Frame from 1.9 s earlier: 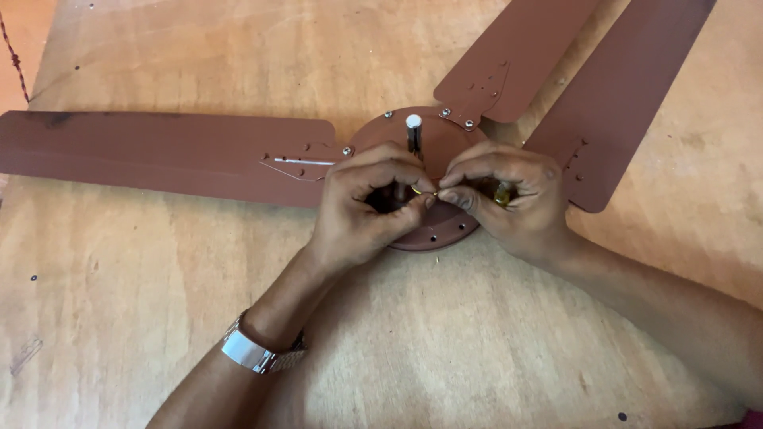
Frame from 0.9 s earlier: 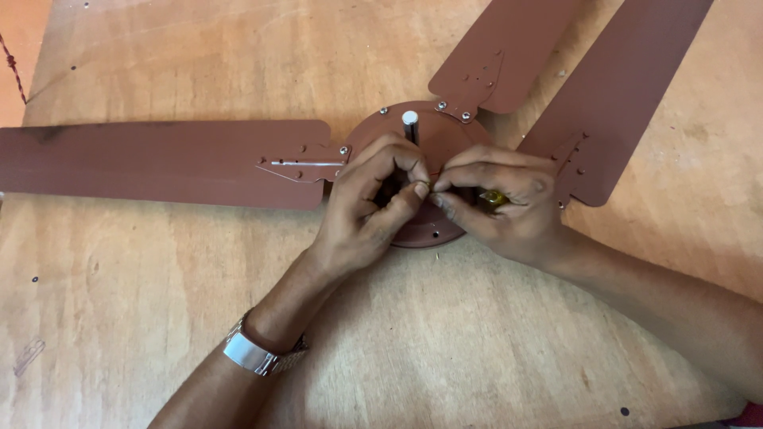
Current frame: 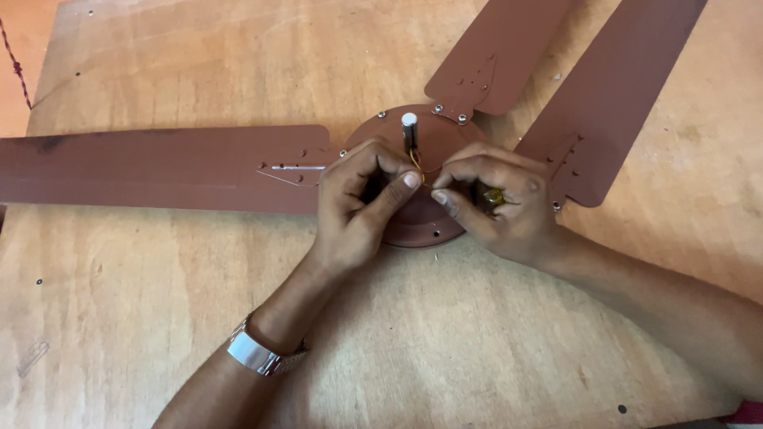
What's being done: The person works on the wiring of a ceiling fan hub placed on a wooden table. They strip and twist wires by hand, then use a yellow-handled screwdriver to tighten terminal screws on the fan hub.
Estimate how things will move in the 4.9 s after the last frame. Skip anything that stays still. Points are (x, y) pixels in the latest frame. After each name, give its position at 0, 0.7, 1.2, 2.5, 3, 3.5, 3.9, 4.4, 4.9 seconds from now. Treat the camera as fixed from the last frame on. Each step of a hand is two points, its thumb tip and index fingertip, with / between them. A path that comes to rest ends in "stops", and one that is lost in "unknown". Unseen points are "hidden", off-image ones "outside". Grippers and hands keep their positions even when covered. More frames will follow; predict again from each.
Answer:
yellow-handled screwdriver: (492, 197) (498, 195) (499, 194) (499, 193) (498, 196) (495, 192) (497, 186) (500, 187) (504, 181)
left hand: (417, 174)/(406, 184) (417, 182)/(423, 174) stops
right hand: (438, 193)/(442, 183) (432, 200)/(438, 170) (438, 197)/(443, 175) (440, 191)/(437, 172) (436, 192)/(435, 171) (437, 185)/(436, 174) (441, 179)/(442, 174) (443, 180)/(445, 174) (455, 169)/(445, 164)

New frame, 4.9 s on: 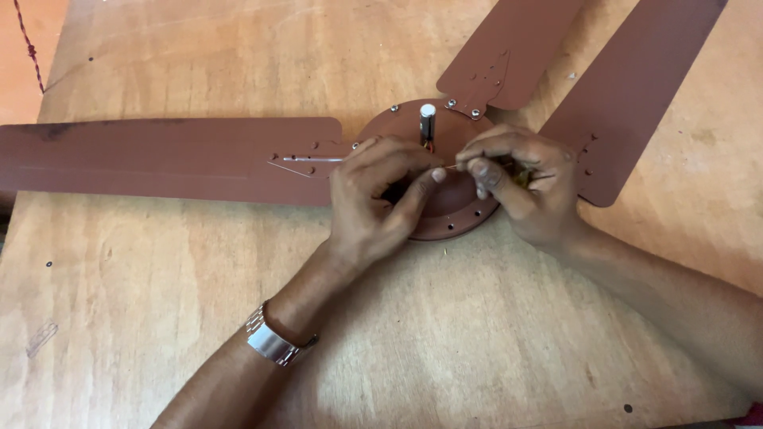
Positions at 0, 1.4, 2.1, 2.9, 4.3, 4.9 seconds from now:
yellow-handled screwdriver: (520, 175) (518, 178) (510, 181) (518, 187) (513, 191) (509, 183)
yellow and red fan wires: (444, 166) (441, 170) (432, 177) (438, 174) (424, 176) (428, 181)
left hand: (435, 168)/(437, 164) (433, 173)/(429, 169) (437, 186)/(436, 174) (432, 184)/(430, 178) (432, 181)/(438, 170) (437, 188)/(435, 179)
right hand: (471, 162)/(461, 158) (468, 165)/(462, 146) (452, 174)/(457, 168) (454, 186)/(453, 169) (449, 198)/(451, 169) (453, 181)/(456, 171)

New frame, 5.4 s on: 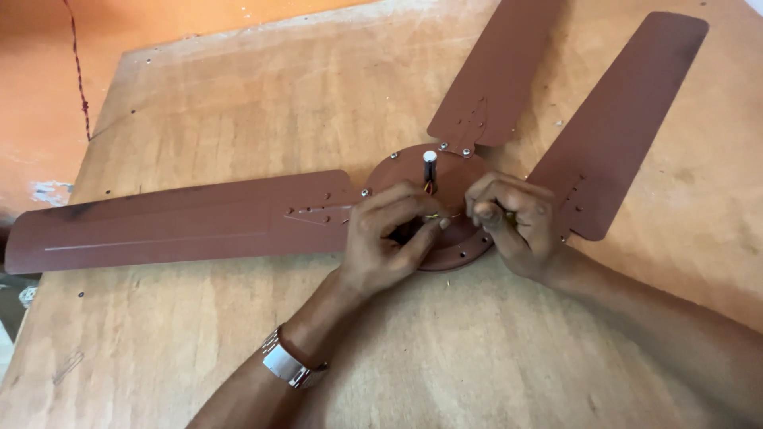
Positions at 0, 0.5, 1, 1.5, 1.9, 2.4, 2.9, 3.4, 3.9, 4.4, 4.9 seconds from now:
yellow-handled screwdriver: (510, 218) (517, 214) (514, 260) (515, 268) (516, 274) (523, 241) (525, 230) stops
yellow and red fan wires: (434, 216) (433, 216) (433, 217) (433, 217) (431, 212) (431, 213) (432, 215) (444, 220) (447, 223) (448, 222) (442, 219)
right hand: (477, 203)/(477, 215) (492, 207)/(473, 205) (463, 266)/(467, 238) (479, 263)/(474, 248) (469, 262)/(470, 249) (468, 232)/(467, 223) (467, 227)/(468, 218) (467, 221)/(466, 210) (465, 224)/(464, 214) (469, 217)/(465, 209) (464, 221)/(457, 213)

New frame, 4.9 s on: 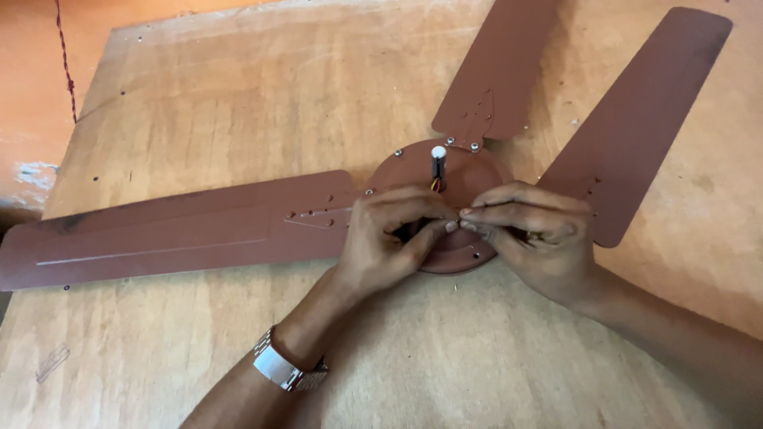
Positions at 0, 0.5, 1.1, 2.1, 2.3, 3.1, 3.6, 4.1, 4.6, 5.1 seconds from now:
yellow-handled screwdriver: (535, 236) (532, 236) (526, 238) (518, 247) (519, 252) (519, 243) (527, 218) (521, 237) (523, 213) (525, 236)
yellow and red fan wires: (451, 219) (445, 218) (442, 216) (435, 208) (437, 211) (443, 212) (447, 209) (445, 213) stops
left hand: (438, 225)/(448, 218) (444, 219)/(451, 211) (451, 234)/(451, 205) (443, 215)/(447, 199) (443, 219)/(449, 206) (447, 219)/(453, 202) (443, 217)/(455, 183) (448, 220)/(454, 182) (441, 215)/(443, 178) (443, 214)/(442, 182)
right hand: (473, 222)/(467, 214) (473, 226)/(470, 217) (468, 228)/(467, 218) (463, 225)/(461, 208) (459, 230)/(462, 217) (464, 221)/(470, 214) (466, 223)/(464, 207) (467, 223)/(469, 212) (475, 211)/(465, 209) (470, 221)/(469, 211)

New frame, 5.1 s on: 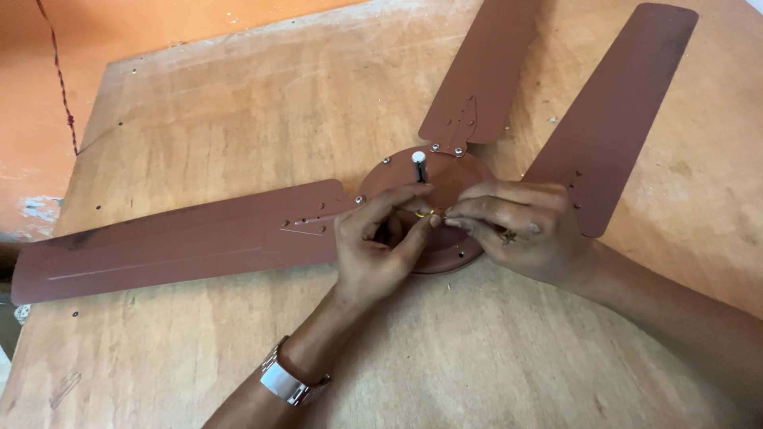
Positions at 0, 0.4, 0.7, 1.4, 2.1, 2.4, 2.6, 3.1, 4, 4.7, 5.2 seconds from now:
yellow-handled screwdriver: (508, 235) (505, 215) (505, 211) hidden hidden (510, 212) hidden hidden (512, 212) (514, 204) (516, 221)
yellow and red fan wires: (426, 214) (437, 214) (438, 213) (422, 213) (433, 208) (433, 206) (431, 197) (431, 195) (435, 202) (442, 214) (433, 215)
left hand: (429, 219)/(426, 188) (430, 215)/(432, 191) (432, 220)/(435, 194) (430, 218)/(427, 198) (434, 224)/(438, 208) (429, 217)/(431, 195) (431, 213)/(426, 203) (434, 221)/(437, 209) (436, 221)/(424, 225) (439, 233)/(440, 225) (435, 220)/(436, 210)
right hand: (454, 224)/(453, 214) (457, 216)/(455, 210) (460, 213)/(456, 215) (453, 231)/(445, 214) (458, 225)/(454, 222) (460, 235)/(451, 192) (448, 230)/(433, 206) (451, 224)/(449, 212) (454, 219)/(450, 215) (460, 210)/(457, 208) (457, 222)/(452, 224)

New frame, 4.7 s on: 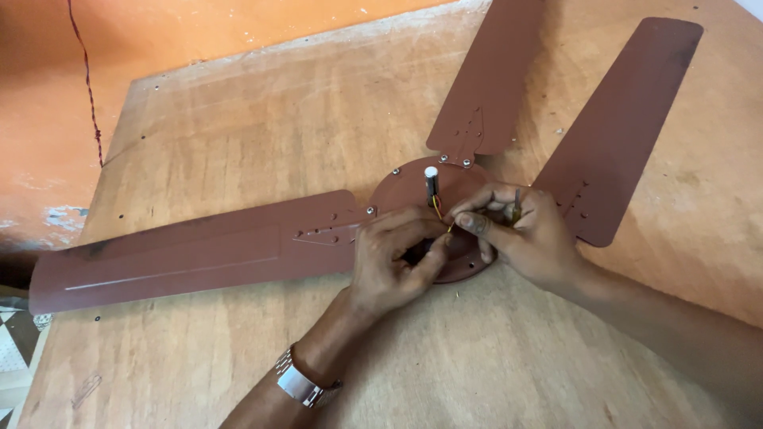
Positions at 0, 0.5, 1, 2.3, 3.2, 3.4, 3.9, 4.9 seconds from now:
yellow-handled screwdriver: (515, 212) (517, 229) (499, 250) (489, 181) (507, 166) (492, 178) (496, 179) (488, 192)
left hand: (442, 241)/(443, 233) (438, 229)/(439, 219) (441, 236)/(439, 229) (433, 238)/(446, 217) (430, 237)/(443, 222) stops
right hand: (463, 218)/(460, 217) (460, 230)/(455, 232) (455, 254)/(457, 245) (504, 194)/(486, 147) (488, 199)/(480, 171) (478, 214)/(481, 177) (478, 214)/(489, 174) (470, 227)/(497, 149)

